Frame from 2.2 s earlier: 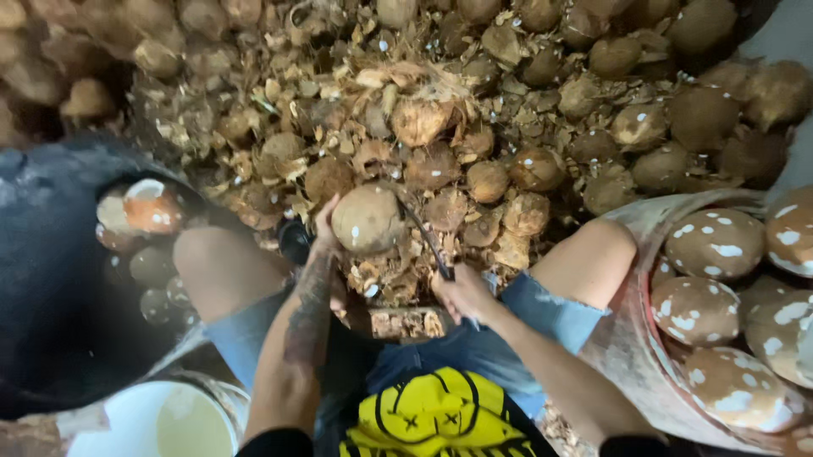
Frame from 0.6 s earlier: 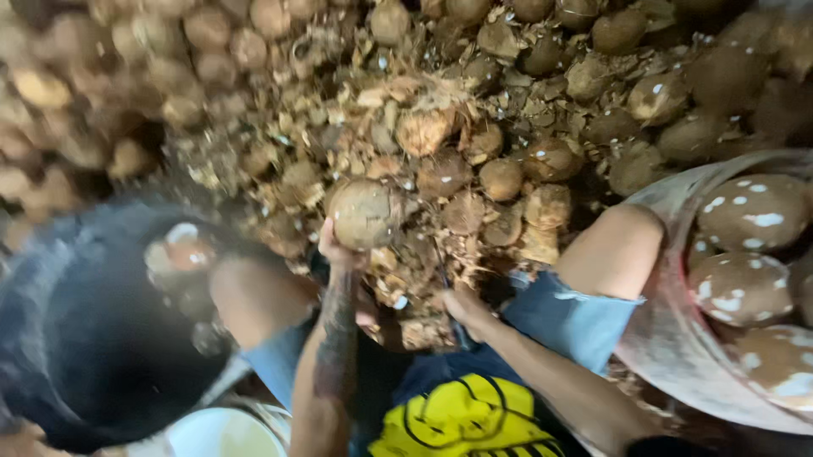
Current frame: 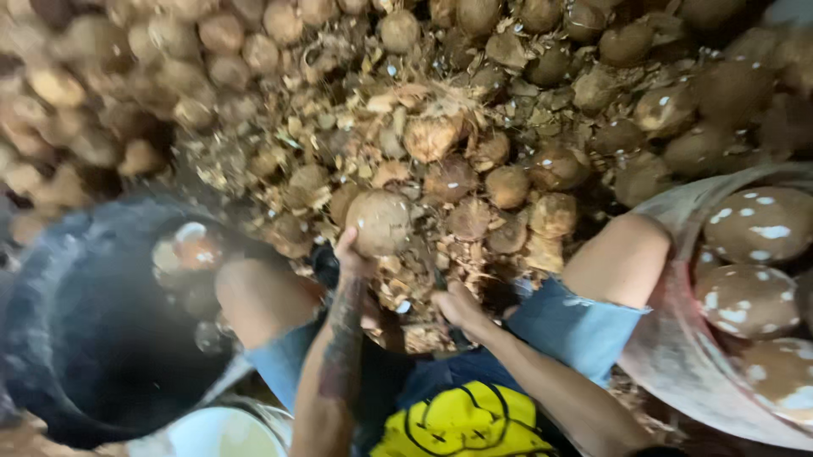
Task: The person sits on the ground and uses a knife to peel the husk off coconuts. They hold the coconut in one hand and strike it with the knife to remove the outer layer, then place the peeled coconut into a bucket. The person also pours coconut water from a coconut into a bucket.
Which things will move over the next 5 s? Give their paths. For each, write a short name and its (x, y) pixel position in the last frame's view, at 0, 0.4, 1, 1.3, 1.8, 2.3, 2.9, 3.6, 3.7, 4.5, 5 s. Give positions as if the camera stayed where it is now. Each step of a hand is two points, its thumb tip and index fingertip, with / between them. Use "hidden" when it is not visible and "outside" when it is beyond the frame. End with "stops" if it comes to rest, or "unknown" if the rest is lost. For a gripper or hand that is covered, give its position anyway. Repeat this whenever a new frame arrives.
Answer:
curved knife with black handle: (436, 275) (462, 278) (426, 256) (458, 231) (465, 266) (434, 268) (424, 267) (462, 253) (498, 201) (426, 252) (551, 352)
left hand: (352, 222)/(364, 208) (338, 223)/(368, 214) (346, 221)/(371, 218) (336, 221)/(374, 211) (334, 213)/(362, 204) (347, 219)/(366, 213) (344, 215)/(365, 206) (344, 215)/(376, 209) (343, 218)/(373, 211) (341, 218)/(368, 212) (330, 217)/(355, 208)
right hand: (426, 309)/(429, 318) (450, 297)/(448, 295) (454, 300)/(454, 289) (452, 296)/(456, 321) (469, 298)/(476, 315) (437, 306)/(445, 308) (435, 325)/(442, 334) (458, 294)/(461, 306) (467, 300)/(467, 310) (457, 301)/(461, 287) (457, 311)/(455, 300)

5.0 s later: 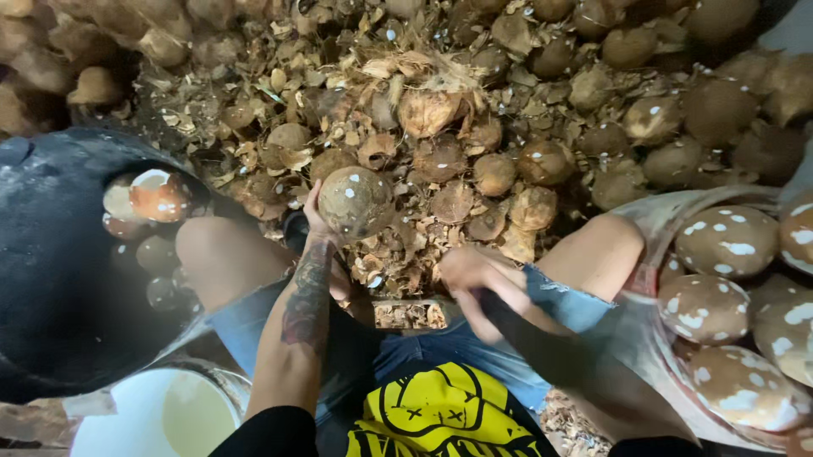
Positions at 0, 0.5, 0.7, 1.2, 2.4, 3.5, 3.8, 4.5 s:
smooth brown coconut with white spots: (353, 202) (354, 200) (355, 209) (368, 196) (359, 192) (352, 170) (375, 195) (357, 190)
curved knife with black handle: (533, 340) (562, 266) (413, 239) (533, 198) (415, 238) (431, 238) (485, 250) (412, 231)
left hand: (316, 184)/(342, 178) (318, 178)/(343, 173) (322, 184)/(350, 180) (331, 186)/(359, 182) (320, 189)/(345, 177) (292, 177)/(339, 157) (349, 180)/(370, 177) (323, 178)/(349, 173)
right hand: (444, 293)/(443, 281) (456, 295)/(451, 301) (442, 292)/(446, 294) (439, 284)/(437, 289) (422, 287)/(430, 295) (424, 268)/(425, 297) (436, 270)/(438, 270) (414, 272)/(419, 268)

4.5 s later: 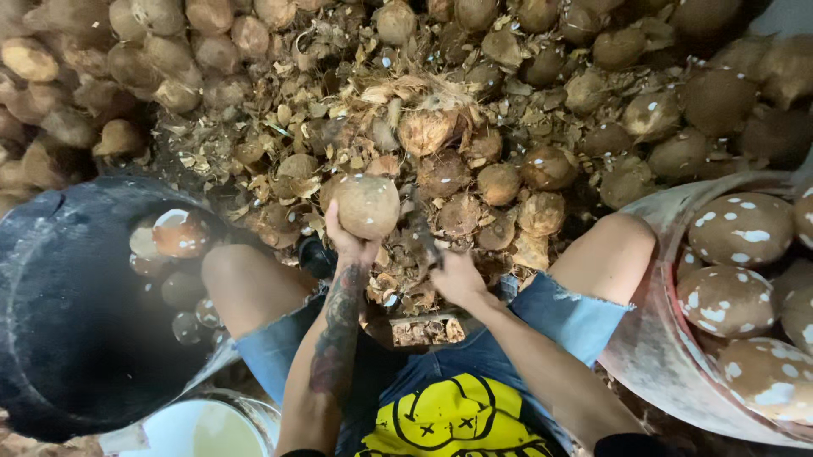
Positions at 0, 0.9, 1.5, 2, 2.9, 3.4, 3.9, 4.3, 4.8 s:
smooth brown coconut with white spots: (367, 207) (362, 204) (378, 213) (388, 226) (384, 227) (389, 219) (385, 223) (386, 224) (391, 228)
curved knife with black handle: (426, 241) (425, 221) (419, 235) (443, 220) (435, 240) (406, 263) (423, 243) (446, 245) (498, 183)
left hand: (334, 199)/(359, 191) (337, 204)/(360, 193) (348, 207)/(367, 203) (346, 207)/(379, 200) (358, 212)/(373, 210) (369, 209)/(381, 208) (361, 208)/(376, 212) (362, 209)/(378, 213) (370, 211)/(383, 214)
right hand: (431, 281)/(436, 277) (436, 274)/(446, 270) (435, 282)/(445, 263) (442, 269)/(456, 271) (451, 286)/(456, 276) (436, 294)/(433, 267) (451, 283)/(447, 264) (445, 281)/(449, 276) (476, 218)/(488, 216)

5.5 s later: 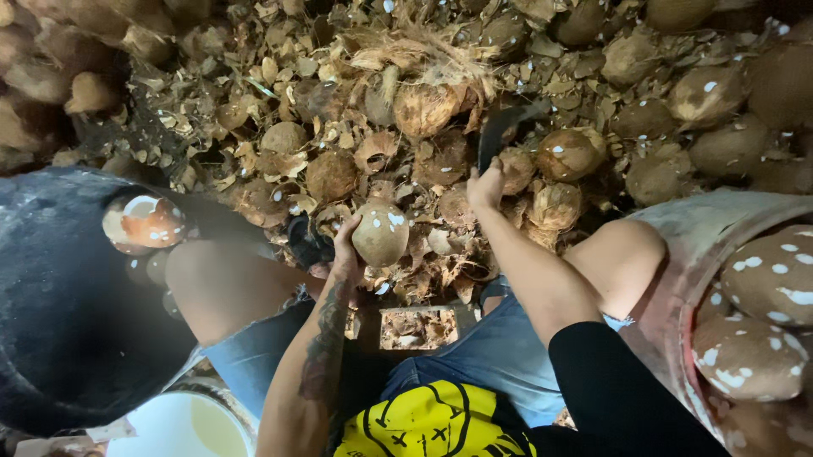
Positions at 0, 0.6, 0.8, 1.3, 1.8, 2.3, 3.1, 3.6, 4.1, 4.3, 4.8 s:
smooth brown coconut with white spots: (380, 232) (376, 196) (333, 166) (59, 215) (119, 291) (99, 281) (123, 300) stops
left hand: (362, 210)/(372, 207) (346, 179)/(364, 169) (278, 156)/(313, 141) outside outside/(71, 292) outside/(55, 299) (7, 333)/(70, 306) outside (237, 88)/(274, 86) (395, 201)/(405, 196) (384, 257)/(387, 240)
right hand: (483, 161)/(503, 154) (407, 155)/(404, 145) (324, 205)/(330, 132) (23, 267)/(20, 180) (66, 327)/(88, 266) (79, 295)/(49, 267) (99, 276)/(79, 258) (134, 62)/(97, 62) (439, 123)/(425, 134) (434, 204)/(425, 199) (434, 264)/(427, 233)

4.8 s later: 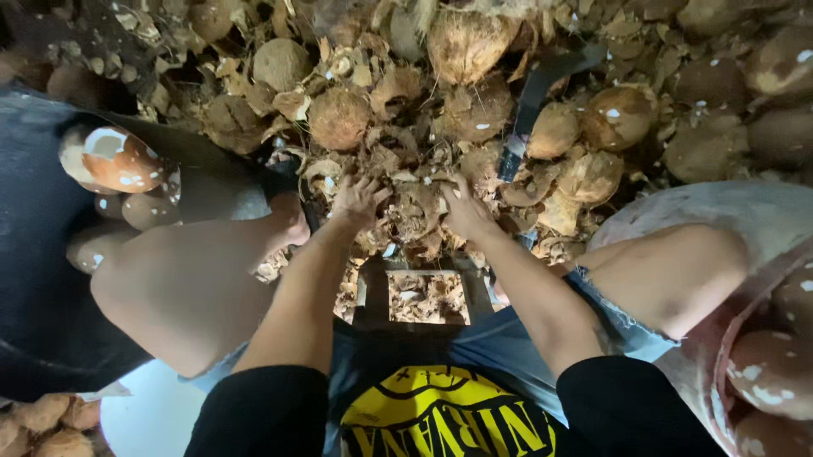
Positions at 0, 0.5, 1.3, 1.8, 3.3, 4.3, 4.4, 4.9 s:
left hand: (390, 216)/(394, 197) (333, 232)/(333, 237) (358, 179)/(353, 181) (334, 159)/(329, 159) (390, 146)/(395, 136) (323, 122)/(373, 117) (324, 113)/(379, 117) (321, 117)/(381, 108)
right hand: (446, 229)/(441, 193) (441, 223)/(438, 192) (412, 237)/(414, 230) (375, 226)/(367, 205) (426, 247)/(422, 180) (505, 150)/(525, 127) (497, 158)/(524, 131) (521, 143)/(523, 140)

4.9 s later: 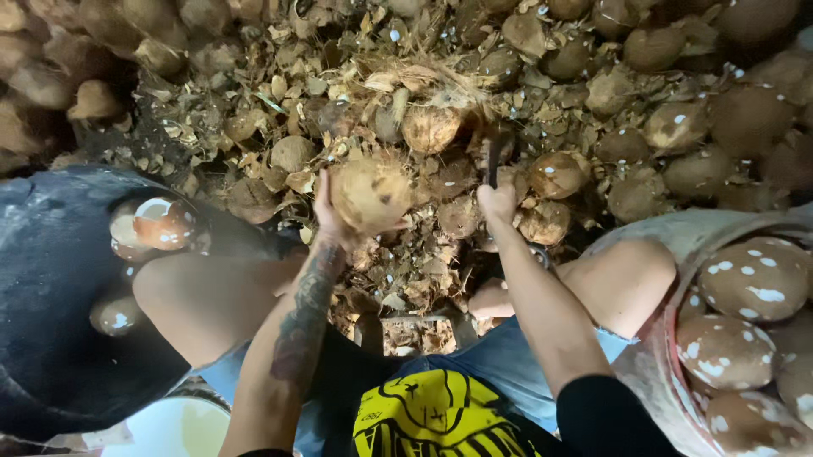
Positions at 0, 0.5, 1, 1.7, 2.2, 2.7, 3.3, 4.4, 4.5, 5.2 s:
curved knife with black handle: (493, 159) (462, 242) (469, 266) (443, 245) (457, 190) (466, 188) (559, 167) (435, 192) (436, 194) (501, 72)
fibrous tan coconut: (371, 193) (367, 227) (375, 221) (391, 219) (400, 244) (407, 250) (395, 227) (384, 224) (383, 225) (378, 216)
tuft of coconut husk fibre: hidden hidden hidden hidden (441, 232) (440, 235) (510, 195) hidden hidden hidden
left hand: (325, 174)/(368, 171) (347, 206)/(371, 205) (356, 197)/(374, 197) (371, 186)/(389, 187) (392, 211)/(404, 214) (420, 243)/(408, 216) (374, 221)/(402, 208) (363, 195)/(388, 201) (356, 196)/(384, 199) (348, 195)/(380, 192)
right hand: (479, 194)/(482, 194) (428, 281)/(427, 282) (425, 289)/(424, 286) (432, 266)/(435, 280) (421, 258)/(439, 242) (430, 253)/(444, 241) (506, 200)/(520, 211) (420, 249)/(426, 235) (417, 243)/(426, 231) (455, 109)/(487, 96)

